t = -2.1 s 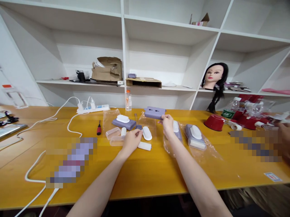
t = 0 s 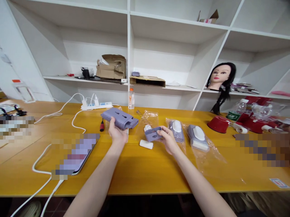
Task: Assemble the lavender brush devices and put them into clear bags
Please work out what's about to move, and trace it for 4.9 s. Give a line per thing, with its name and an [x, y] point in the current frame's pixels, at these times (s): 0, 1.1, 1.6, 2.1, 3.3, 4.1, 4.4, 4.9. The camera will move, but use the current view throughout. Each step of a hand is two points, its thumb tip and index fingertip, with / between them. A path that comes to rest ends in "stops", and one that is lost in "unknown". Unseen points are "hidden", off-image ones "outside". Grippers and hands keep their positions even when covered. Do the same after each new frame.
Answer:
lavender brush body: [119, 118] hidden [139, 126] [140, 126] [141, 126] [140, 126] [142, 127] [151, 122]
lavender end cap: [153, 134] [156, 141] stops

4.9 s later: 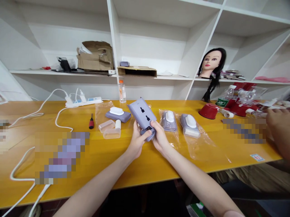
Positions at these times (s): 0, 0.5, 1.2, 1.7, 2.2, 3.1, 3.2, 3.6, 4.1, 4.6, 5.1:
lavender brush body: [143, 113] [137, 113] [155, 117] [158, 117] [161, 117] [153, 120] [149, 122] [151, 120] [147, 126] stops
lavender end cap: [149, 134] [143, 136] [149, 138] [149, 136] [147, 136] [138, 134] [133, 133] [132, 127] [128, 129] stops
left hand: [150, 128]/[141, 118] [139, 122]/[137, 117] [148, 139]/[147, 124] [150, 137]/[148, 127] [151, 133]/[148, 126] [134, 119]/[135, 120] [128, 117]/[131, 120] [134, 120]/[129, 114] [135, 119]/[132, 117] [125, 113]/[133, 116] [129, 116]/[134, 119]
right hand: [151, 121]/[149, 120] [144, 127]/[145, 121] [156, 117]/[156, 116] [159, 117]/[159, 116] [159, 119]/[161, 116] [147, 125]/[151, 121] [144, 129]/[147, 123] [146, 126]/[149, 121] [154, 121]/[155, 112] [152, 124]/[154, 122] [154, 121]/[155, 121]

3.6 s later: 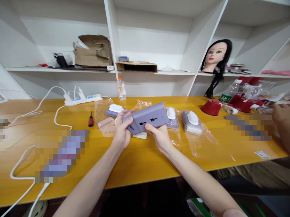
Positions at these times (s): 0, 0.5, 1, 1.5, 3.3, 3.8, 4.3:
lavender brush body: [151, 118] [147, 124] [146, 127] [148, 126] [148, 129] [147, 128] [151, 123]
left hand: [133, 118]/[128, 112] [134, 117]/[131, 115] [123, 110]/[132, 114] [128, 113]/[133, 117] unknown
right hand: [146, 124]/[149, 119] [154, 118]/[155, 110] [152, 122]/[154, 119] [154, 118]/[155, 119] [152, 123]/[156, 121] [152, 121]/[156, 120] [157, 116]/[159, 116]

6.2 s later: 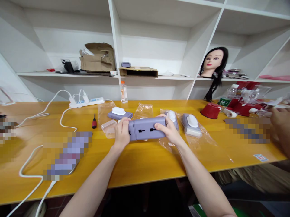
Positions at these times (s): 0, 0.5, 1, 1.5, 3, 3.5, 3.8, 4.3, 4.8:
lavender brush body: [149, 128] [149, 130] [148, 130] [152, 125] [150, 130] [149, 130] [150, 130] [149, 130] [156, 122]
lavender end cap: [131, 131] [131, 132] [131, 132] [133, 126] [132, 134] [131, 134] [131, 134] [132, 135] [139, 126]
left hand: [125, 120]/[132, 123] [127, 120]/[133, 124] [126, 121]/[132, 124] [128, 115]/[137, 117] [126, 119]/[135, 123] [126, 120]/[134, 122] [127, 119]/[135, 122] [128, 120]/[135, 121] [138, 124]/[138, 120]
right hand: [155, 124]/[157, 120] [153, 126]/[156, 122] [153, 126]/[156, 123] [157, 129]/[157, 117] [153, 125]/[154, 125] [152, 125]/[154, 125] [153, 126]/[154, 126] [153, 124]/[154, 125] [162, 118]/[161, 118]

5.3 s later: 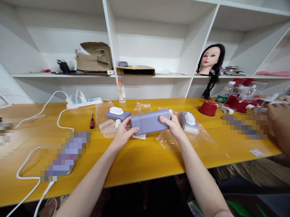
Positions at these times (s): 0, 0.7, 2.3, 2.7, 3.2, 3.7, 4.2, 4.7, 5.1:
lavender brush body: [154, 121] [153, 118] [141, 128] [141, 123] [152, 121] [155, 122] [152, 118] [152, 119] [134, 113]
lavender end cap: [136, 125] [132, 118] [123, 128] [123, 128] [134, 129] [137, 130] [140, 132] [143, 135] [135, 130]
left hand: [139, 128]/[137, 119] [138, 126]/[134, 113] [120, 112]/[128, 118] [117, 114]/[124, 118] [136, 130]/[135, 119] [140, 133]/[139, 121] [145, 134]/[142, 122] [147, 135]/[147, 127] [133, 123]/[138, 119]
right hand: [159, 117]/[160, 117] [156, 124]/[158, 113] [146, 139]/[140, 119] [145, 129]/[152, 106] [158, 121]/[159, 105] [159, 121]/[161, 105] [159, 118]/[158, 117] [160, 114]/[157, 117] [152, 116]/[146, 117]

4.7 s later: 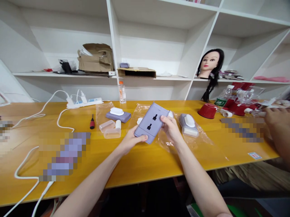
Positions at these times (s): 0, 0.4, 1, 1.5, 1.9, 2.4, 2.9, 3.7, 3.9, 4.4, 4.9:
lavender brush body: [153, 121] [135, 114] [122, 115] [124, 116] [128, 120] [132, 125] [136, 127] [113, 121] [121, 122] [139, 140] [137, 139]
lavender end cap: [144, 136] [135, 131] [128, 127] [131, 130] [132, 135] [133, 143] [137, 147] [121, 129] [127, 130] [123, 154] [122, 152]
white oval brush pad: [139, 121] [139, 121] [139, 121] [148, 114] [140, 123] [142, 125] [144, 126] [115, 112] [121, 113] [140, 145] [139, 143]
small white roller: [140, 138] [140, 138] [140, 138] [140, 138] hidden hidden hidden [137, 135] [138, 135] [153, 116] [151, 125]
left hand: [147, 136]/[147, 128] [134, 124]/[139, 120] [116, 114]/[126, 112] [115, 116]/[124, 112] unknown
right hand: [161, 116]/[158, 119] [153, 117]/[147, 118] [137, 124]/[141, 121] [143, 118]/[147, 111] [133, 131]/[139, 117] [139, 128]/[142, 115] [145, 125]/[144, 118] [137, 132]/[139, 126] [141, 139]/[138, 136] [156, 115]/[153, 107] [153, 126]/[146, 118]

